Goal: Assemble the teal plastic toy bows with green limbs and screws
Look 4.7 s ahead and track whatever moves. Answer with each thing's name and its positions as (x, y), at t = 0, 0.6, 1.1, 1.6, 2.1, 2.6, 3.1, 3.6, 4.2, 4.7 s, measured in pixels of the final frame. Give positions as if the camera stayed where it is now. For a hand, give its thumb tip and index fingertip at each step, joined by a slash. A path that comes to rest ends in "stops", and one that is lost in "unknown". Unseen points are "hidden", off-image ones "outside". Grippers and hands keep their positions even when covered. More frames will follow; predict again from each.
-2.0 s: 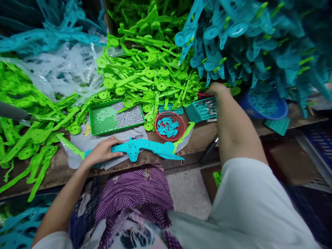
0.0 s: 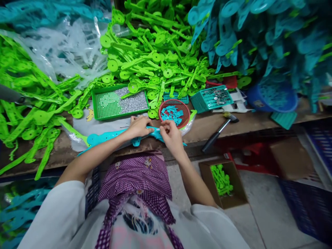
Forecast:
teal toy bow with green limbs: (136, 136) (136, 135) (134, 134) (136, 138) (136, 137) (137, 134) (135, 134) (134, 145) (135, 146) (136, 147)
left hand: (154, 130)/(152, 128) (110, 156)/(113, 154) (117, 133)/(117, 127) (151, 129)/(150, 125) (152, 130)/(151, 128) (134, 134)/(135, 126) (129, 139)/(132, 128) (117, 145)/(125, 137) (123, 154)/(132, 141) (128, 158)/(129, 140)
right hand: (161, 128)/(162, 126) (156, 131)/(155, 127) (156, 130)/(160, 127) (154, 131)/(153, 129) (162, 122)/(165, 121) (158, 127)/(158, 127) (167, 132)/(167, 130) (223, 139)/(218, 144) (208, 143)/(206, 144) (204, 147)/(201, 145)

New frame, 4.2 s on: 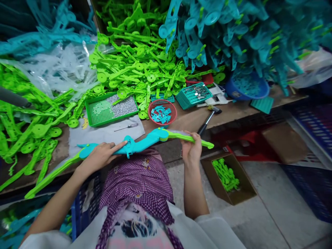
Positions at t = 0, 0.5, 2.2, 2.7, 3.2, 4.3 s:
small mallet with black handle: (206, 122) (206, 122) (188, 152) (180, 153) (179, 152) (194, 146)
left hand: (119, 155)/(126, 142) (124, 159)/(124, 142) (125, 159)/(132, 147) (126, 156)/(134, 145) (126, 155)/(134, 145) (128, 157)/(136, 146)
right hand: (194, 134)/(193, 135) (192, 138)/(189, 137) (189, 160)/(190, 149) (182, 162)/(181, 148) (181, 162)/(181, 149) (191, 156)/(192, 144)

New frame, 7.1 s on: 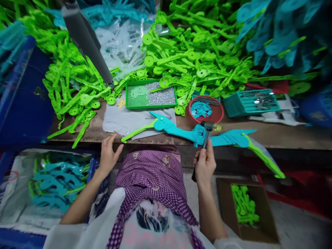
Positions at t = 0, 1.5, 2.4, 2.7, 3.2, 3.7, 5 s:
teal toy bow with green limbs: (199, 136) (190, 137) (195, 138) (204, 132) (194, 139) (191, 140) (206, 125)
small mallet with black handle: (204, 145) (157, 140) (211, 153) (205, 174) (153, 151) (148, 150) (247, 138)
left hand: (120, 144)/(116, 133) (128, 139)/(130, 132) (117, 142)/(119, 136) (119, 129)/(118, 123) (122, 147)/(124, 141) (125, 144)/(126, 139) (123, 130)/(122, 126)
right hand: (202, 149)/(208, 141) (161, 147)/(157, 135) (202, 162)/(216, 146) (199, 178)/(205, 168) (156, 159)/(153, 146) (155, 159)/(148, 147) (233, 135)/(230, 133)

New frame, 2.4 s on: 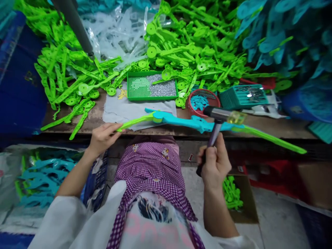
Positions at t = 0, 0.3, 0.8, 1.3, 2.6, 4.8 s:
teal toy bow with green limbs: (199, 124) (209, 118) (195, 128) (193, 128) (209, 112) (170, 118)
small mallet with black handle: (213, 138) (204, 160) (157, 140) (152, 139) (240, 127) hidden
left hand: (121, 131)/(123, 125) (124, 116)/(123, 111) (124, 138)/(126, 132) (127, 135)/(128, 130) (129, 117)/(127, 114) (91, 103)/(92, 103)
right hand: (205, 147)/(217, 132) (199, 165)/(203, 156) (159, 148)/(155, 137) (158, 148)/(151, 137) (228, 125)/(225, 124) (228, 128)/(223, 117)

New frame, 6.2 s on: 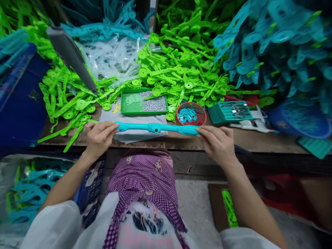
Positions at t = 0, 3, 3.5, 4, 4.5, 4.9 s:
teal bow half shell with wires: hidden hidden hidden hidden (115, 135) (137, 118)
right hand: (198, 134)/(195, 130) (108, 167)/(108, 166) (122, 161)/(122, 161) (109, 160)/(107, 160) (102, 162)/(103, 157) (125, 135)/(126, 139)

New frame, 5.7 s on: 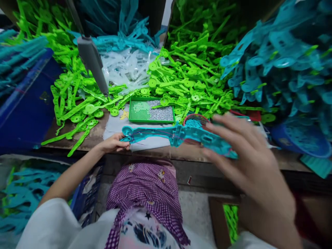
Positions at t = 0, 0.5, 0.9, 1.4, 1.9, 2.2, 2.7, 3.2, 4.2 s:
teal bow half shell with wires: (177, 135) (183, 142) (176, 110) (165, 98) (166, 100) (166, 101) (164, 100) (163, 99) (161, 99)
small silver button battery: hidden hidden hidden hidden (243, 124) (173, 123) (168, 117) (161, 115) (160, 116)
left hand: (131, 146)/(130, 145) (138, 123)/(133, 107) (163, 145)/(162, 133) (158, 134)/(155, 125) (159, 134)/(156, 124) (158, 134)/(156, 121) (157, 133)/(155, 121) stops
right hand: (197, 155)/(196, 135) (190, 150)/(184, 155) (179, 120)/(168, 120) (247, 126)/(244, 125) (238, 125)/(236, 125) (175, 123)/(174, 123) (167, 117)/(166, 114) (162, 120)/(157, 115) (228, 121)/(226, 118)

